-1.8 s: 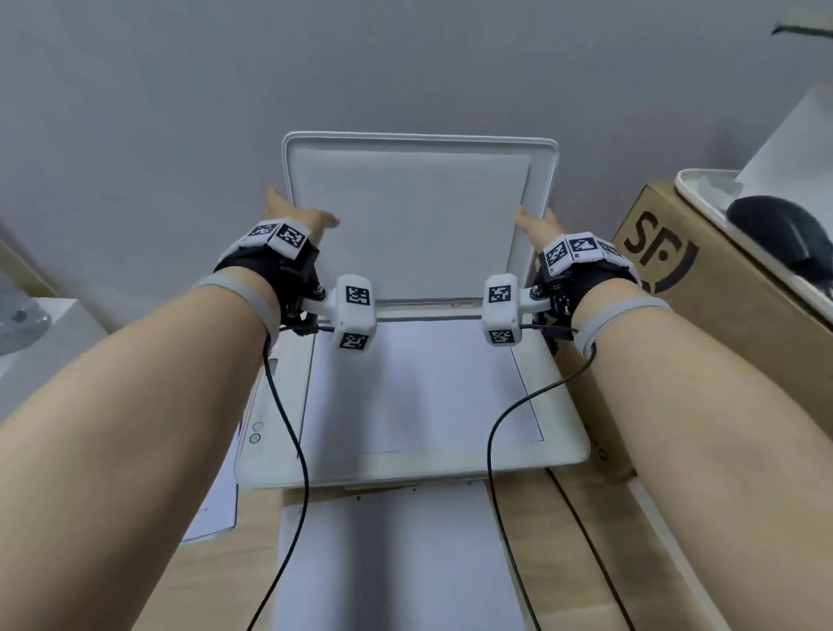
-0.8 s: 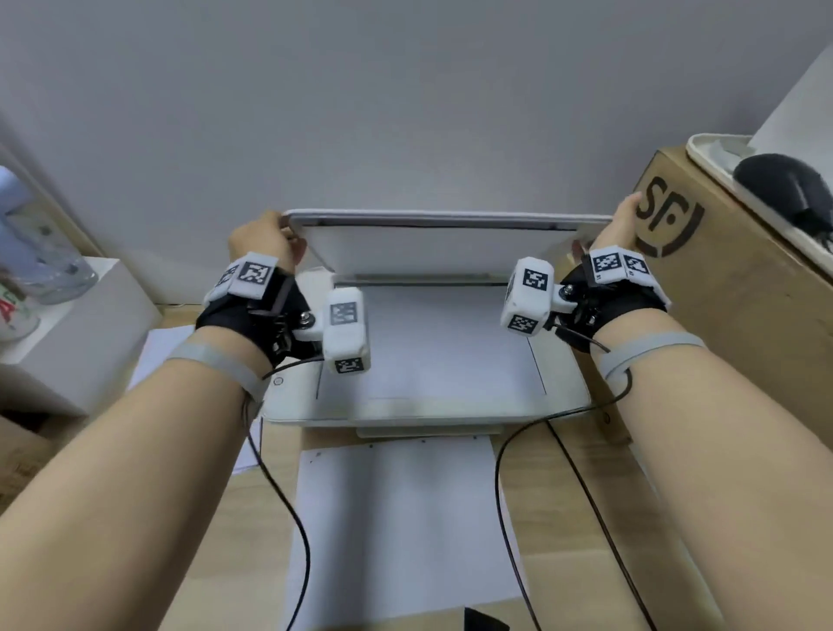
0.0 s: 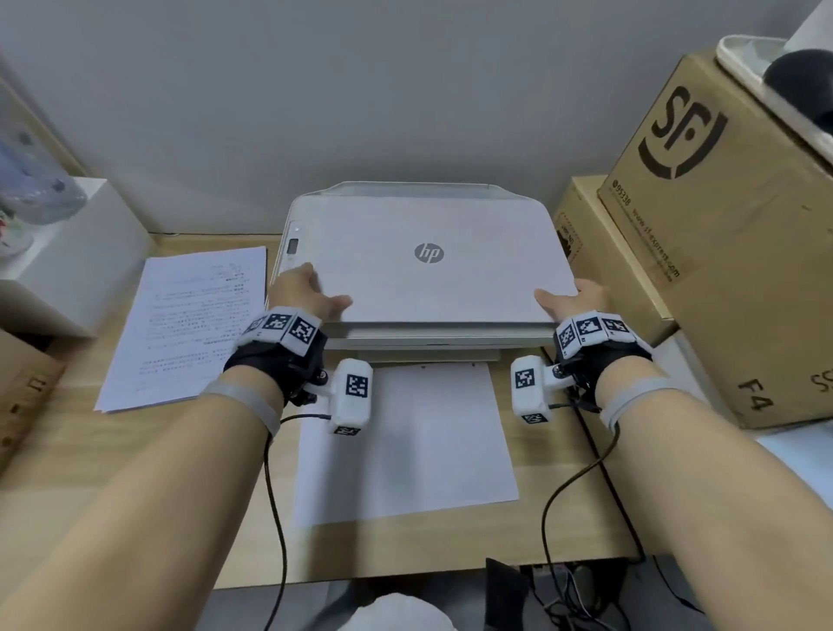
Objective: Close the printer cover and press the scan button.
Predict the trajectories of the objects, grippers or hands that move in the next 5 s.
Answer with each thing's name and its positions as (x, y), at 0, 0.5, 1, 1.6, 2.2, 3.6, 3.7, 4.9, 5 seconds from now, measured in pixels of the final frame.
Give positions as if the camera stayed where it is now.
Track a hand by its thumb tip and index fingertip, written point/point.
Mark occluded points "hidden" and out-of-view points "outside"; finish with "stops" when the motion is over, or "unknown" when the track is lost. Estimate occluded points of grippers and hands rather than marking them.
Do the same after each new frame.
left hand: (345, 297)/(314, 295) (351, 303)/(319, 296) (234, 290)/(263, 255) (259, 285)/(290, 259) (269, 290)/(288, 264) (343, 291)/(299, 300) (341, 293)/(302, 300) (350, 291)/(302, 301) (348, 290)/(301, 301)
right hand: (529, 287)/(559, 294) (535, 296)/(569, 284) (530, 283)/(569, 275) (531, 283)/(570, 274) (530, 281)/(570, 272) (521, 293)/(579, 285) stops

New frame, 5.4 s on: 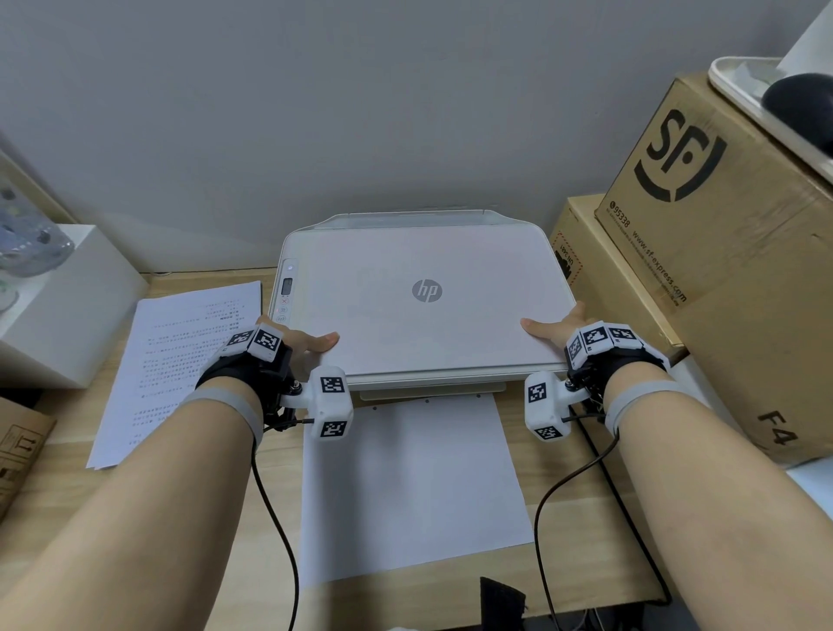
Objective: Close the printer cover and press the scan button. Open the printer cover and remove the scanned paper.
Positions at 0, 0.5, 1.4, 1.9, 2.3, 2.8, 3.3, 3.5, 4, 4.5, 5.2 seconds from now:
white HP printer cover: (429, 294) (429, 294) (429, 294) (429, 293) (431, 262) (435, 199) (431, 148) (427, 138) (432, 185) stops
left hand: (340, 334)/(300, 342) (341, 334)/(300, 339) (324, 340)/(299, 319) (314, 331)/(304, 352) (286, 283)/(297, 287) (264, 199)/(283, 193) (329, 196)/(292, 169) (334, 203)/(298, 165) (351, 235)/(310, 205) (350, 343)/(335, 296) (347, 344)/(330, 290)
right hand: (522, 322)/(581, 311) (522, 323)/(582, 305) (541, 327)/(577, 316) (551, 336)/(578, 326) (610, 271)/(582, 295) (631, 157)/(611, 162) (519, 182)/(556, 173) (513, 196)/(553, 173) (507, 231)/(525, 214) (506, 315)/(530, 309) (509, 311)/(514, 289)

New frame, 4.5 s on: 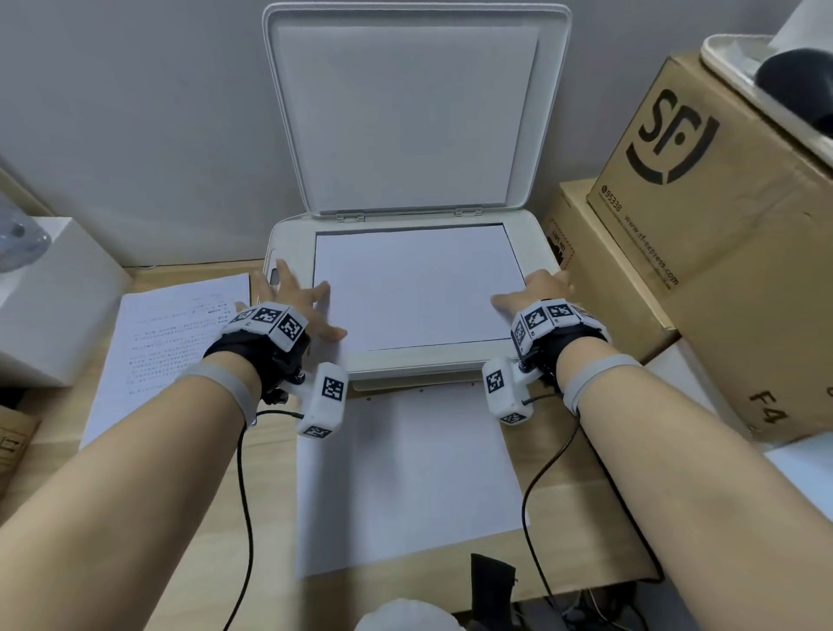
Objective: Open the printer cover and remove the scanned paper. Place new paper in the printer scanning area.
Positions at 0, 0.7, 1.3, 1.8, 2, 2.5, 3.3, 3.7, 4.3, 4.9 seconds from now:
white paper sheet: (416, 286) (414, 278) (394, 315) (399, 434) (403, 453) (404, 467) (408, 476) stops
white paper sheet with printed text: (167, 345) (167, 345) (167, 345) (167, 345) (167, 345) (167, 345) (167, 345) (199, 354) (186, 357) (174, 325)
left hand: (341, 334)/(325, 286) (338, 335)/(319, 280) (314, 360)/(315, 356) (313, 485)/(313, 491) (323, 491)/(290, 511) (318, 508)/(290, 517) (128, 440)/(110, 442) (113, 433)/(79, 436) (74, 436)/(71, 439) (91, 312)/(81, 325)
right hand: (499, 302)/(523, 296) (502, 298)/(506, 276) (481, 392)/(479, 367) (462, 471)/(482, 469) (482, 470)/(507, 481) (506, 489)/(504, 468) (236, 438)/(245, 431) (235, 407)/(248, 389) (223, 415)/(249, 380) (192, 346)/(178, 348)

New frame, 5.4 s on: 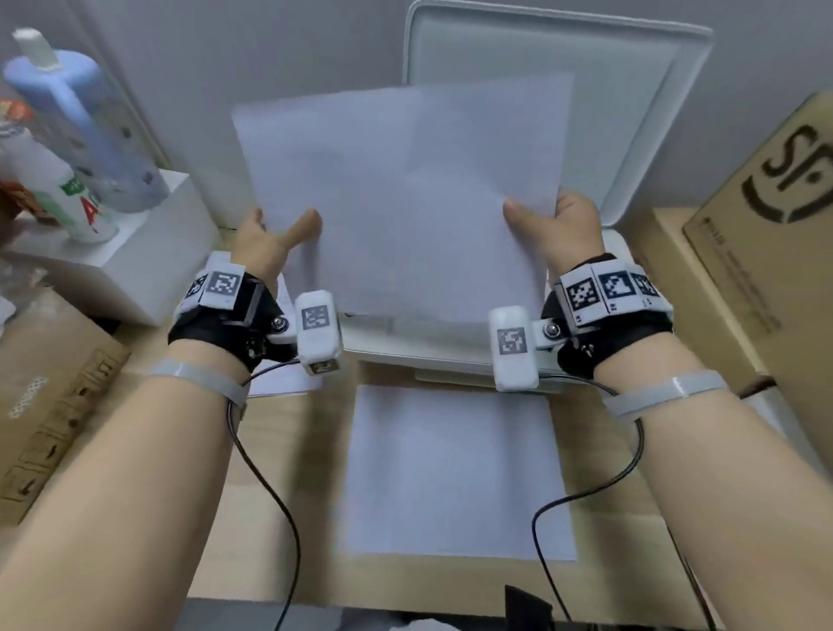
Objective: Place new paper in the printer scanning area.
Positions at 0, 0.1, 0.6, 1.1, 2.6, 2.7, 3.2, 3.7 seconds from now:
white paper sheet with printed text: (410, 202) (454, 208) (494, 277) (493, 294) (498, 291) stops
left hand: (321, 212)/(285, 205) (358, 234)/(335, 216) (411, 277)/(389, 240) (411, 315)/(404, 286) (406, 316)/(402, 278) stops
right hand: (501, 209)/(508, 199) (541, 211)/(549, 203) (575, 318)/(609, 266) (578, 338)/(589, 303) (578, 335)/(590, 305) (579, 335)/(590, 305) (579, 332)/(591, 303) (469, 322)/(469, 297)

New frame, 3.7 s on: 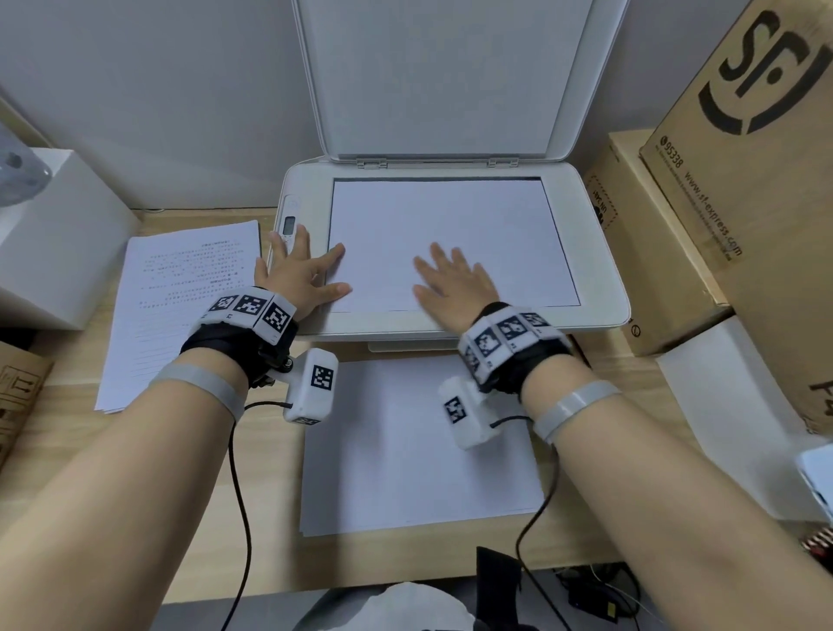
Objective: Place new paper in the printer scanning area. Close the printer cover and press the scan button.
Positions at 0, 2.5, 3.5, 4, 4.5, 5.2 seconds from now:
white HP printer cover: (453, 75) (453, 75) (453, 75) (457, 12) (460, 30) (451, 218)
left hand: (347, 284)/(338, 242) (348, 284)/(340, 241) (355, 202)/(340, 190) outside outside (322, 264)/(298, 258)
right hand: (415, 285)/(415, 256) (447, 243)/(468, 231) (505, 195)/(510, 202) outside outside (615, 252)/(628, 230)

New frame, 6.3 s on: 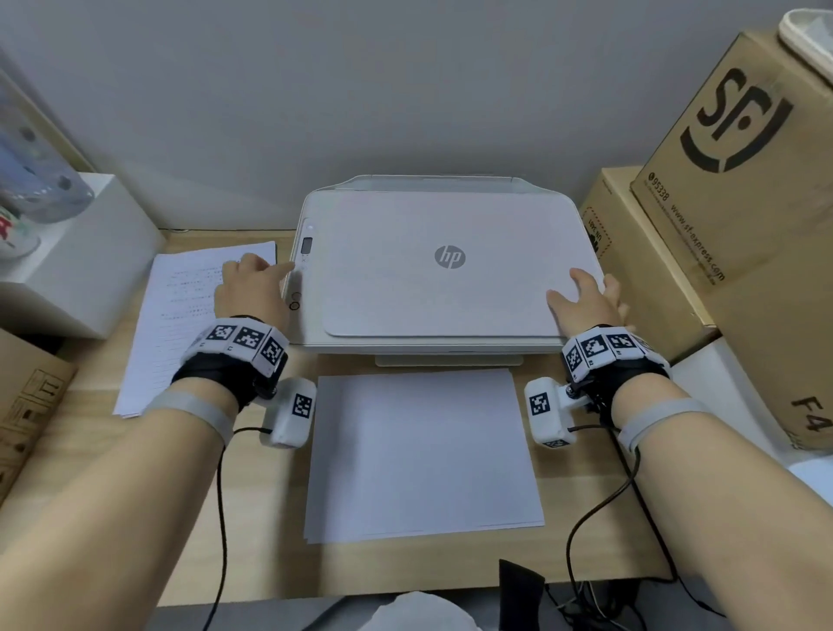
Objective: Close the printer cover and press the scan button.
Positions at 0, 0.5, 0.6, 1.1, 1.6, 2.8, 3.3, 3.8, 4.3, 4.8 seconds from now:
left hand: (266, 294)/(287, 261) (274, 282)/(299, 258) (274, 282)/(298, 259) (317, 289)/(280, 275) (363, 298)/(296, 298) (354, 299)/(281, 292) (351, 298)/(281, 292) (352, 300)/(282, 293) (358, 296)/(285, 294) (349, 298)/(298, 262)
right hand: (552, 292)/(570, 272) (554, 294)/(570, 273) (554, 293)/(570, 273) (554, 292)/(571, 273) (550, 295)/(606, 273) (548, 296)/(600, 270) (548, 295)/(599, 272) (550, 296)/(601, 271) (548, 296)/(604, 274) (558, 296)/(602, 288)

